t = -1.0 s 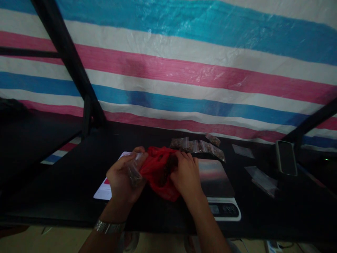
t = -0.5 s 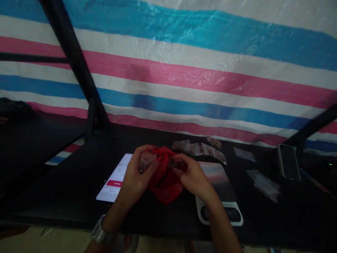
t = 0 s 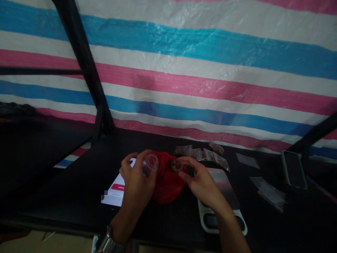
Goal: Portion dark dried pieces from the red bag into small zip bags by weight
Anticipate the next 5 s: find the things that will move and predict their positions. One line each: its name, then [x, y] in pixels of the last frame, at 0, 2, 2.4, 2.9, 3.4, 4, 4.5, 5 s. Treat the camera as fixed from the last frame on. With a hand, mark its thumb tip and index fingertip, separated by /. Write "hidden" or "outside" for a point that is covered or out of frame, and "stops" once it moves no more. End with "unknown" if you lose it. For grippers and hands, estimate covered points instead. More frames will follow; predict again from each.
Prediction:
red plastic bag: [166, 179] [166, 179] [166, 179] [165, 175] [169, 176] [173, 176] stops
small clear zip bag: [150, 165] [157, 216] [167, 218] [157, 207] [157, 203] [156, 198] [160, 196] [162, 194]
small clear scoop cup: [177, 166] [173, 185] [175, 178] [177, 180] [178, 181] [175, 188] [177, 184] [179, 180]
left hand: [155, 162]/[151, 152] [161, 208]/[163, 201] [170, 212]/[167, 204] [162, 196]/[164, 195] unknown
right hand: [181, 173]/[175, 161] [173, 184]/[166, 183] [182, 181]/[169, 177] [183, 184]/[172, 178] [191, 186]/[179, 179] [189, 195]/[168, 196] [190, 186]/[177, 177] [185, 186]/[174, 178]

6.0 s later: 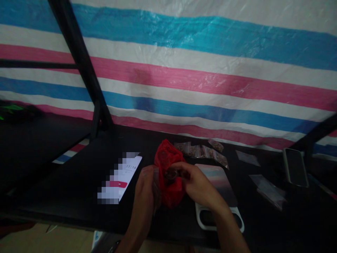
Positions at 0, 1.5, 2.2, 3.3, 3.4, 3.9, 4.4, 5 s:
red plastic bag: [169, 172] [171, 172] [170, 161] [171, 171] [171, 173] [172, 173] [169, 174] [167, 173]
small clear zip bag: [155, 186] [153, 178] [153, 184] [156, 180] [157, 180] [154, 179] [150, 178] [145, 174]
small clear scoop cup: [173, 174] [180, 162] [163, 184] [177, 175] [176, 175] [179, 174] [177, 173] [176, 171]
left hand: [153, 165]/[156, 169] [162, 173]/[152, 158] [161, 181]/[147, 165] [166, 189]/[159, 168] [167, 190]/[160, 169] [169, 187]/[161, 166] [164, 186]/[159, 165] [157, 181]/[152, 162]
right hand: [177, 183]/[166, 172] [182, 167]/[176, 154] [163, 186]/[156, 184] [184, 179]/[175, 174] [185, 180]/[174, 174] [188, 179]/[176, 173] [182, 181]/[171, 174] [175, 178]/[167, 167]

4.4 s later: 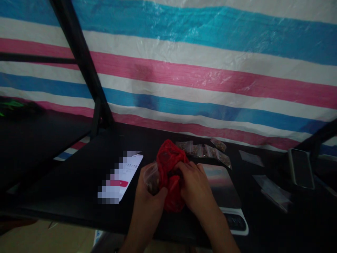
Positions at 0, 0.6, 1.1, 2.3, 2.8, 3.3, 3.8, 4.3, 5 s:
red plastic bag: [171, 174] [169, 173] [170, 173] hidden [175, 176] [168, 173] [166, 176] [164, 170] [167, 175]
small clear zip bag: [152, 178] [146, 173] [159, 171] hidden [159, 178] [146, 172] [147, 176] [157, 179] [155, 178]
small clear scoop cup: [179, 172] [178, 170] [177, 161] [181, 175] [181, 174] [181, 174] [173, 165] [160, 172] hidden
left hand: [166, 186]/[161, 164] [159, 180]/[153, 161] [167, 175]/[162, 160] unknown
right hand: [184, 181]/[173, 173] [177, 178]/[169, 166] [179, 167]/[175, 153] [187, 180]/[175, 175] [189, 178]/[179, 171] [179, 180]/[167, 170] [175, 172]/[168, 162] [175, 181]/[148, 174] [186, 178]/[171, 174]

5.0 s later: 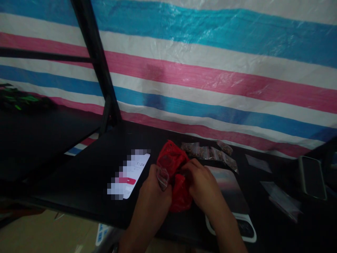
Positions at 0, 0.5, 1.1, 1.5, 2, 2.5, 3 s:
small clear zip bag: [163, 178] [155, 178] [149, 176] [159, 176] [167, 178] [155, 171] [182, 199]
small clear scoop cup: hidden hidden hidden [178, 168] [172, 172] [178, 176] hidden
left hand: [168, 182]/[166, 178] [169, 184]/[163, 169] [163, 180]/[156, 169] [169, 172]/[164, 173] [176, 173]/[176, 172] [165, 166]/[162, 163] [169, 187]/[176, 164]
right hand: [193, 180]/[179, 174] [193, 183]/[178, 178] [183, 188]/[169, 178] [182, 175]/[177, 164] [184, 176]/[163, 176] [182, 174]/[175, 169] [188, 178]/[185, 180]

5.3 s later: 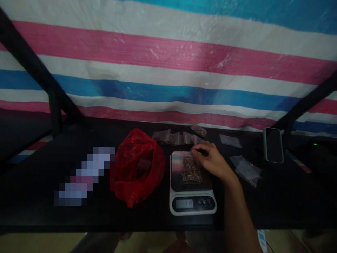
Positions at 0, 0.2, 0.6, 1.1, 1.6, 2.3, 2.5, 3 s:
small clear zip bag: [191, 169] [192, 170] [169, 159] [144, 170] [144, 170] [146, 169] [145, 169] [143, 166]
right hand: [192, 151]/[190, 153] [191, 152]/[189, 155] [174, 144]/[175, 146] [136, 151]/[138, 148] [136, 152]/[140, 154] [137, 151]/[142, 151] [137, 151]/[140, 151] [136, 150]/[144, 148]

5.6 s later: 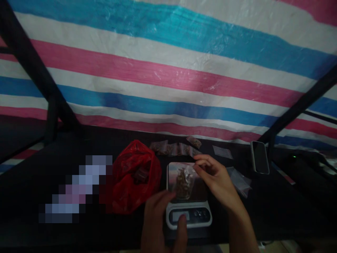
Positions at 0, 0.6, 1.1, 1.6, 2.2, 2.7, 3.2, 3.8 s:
red plastic bag: [133, 176] [133, 176] [126, 181] [103, 183] [83, 181] stops
small clear zip bag: [185, 182] [102, 197] [98, 191] [84, 188] [131, 186] [151, 181] [140, 182] [92, 186]
small clear scoop cup: [141, 174] [138, 175] [136, 172] [119, 174] [140, 176] [155, 176] [148, 173] [128, 179]
left hand: [173, 213]/[172, 196] [118, 180]/[107, 171] [110, 184]/[110, 173] [100, 177]/[96, 169] [136, 179]/[130, 164] [156, 180]/[149, 159] [149, 178]/[138, 159] [103, 179]/[83, 169]
right hand: [193, 165]/[192, 159] [141, 172]/[138, 169] [138, 177]/[125, 168] [118, 176]/[121, 163] [145, 181]/[124, 174] [164, 180]/[140, 170] [158, 173]/[137, 167] [133, 201]/[124, 183]

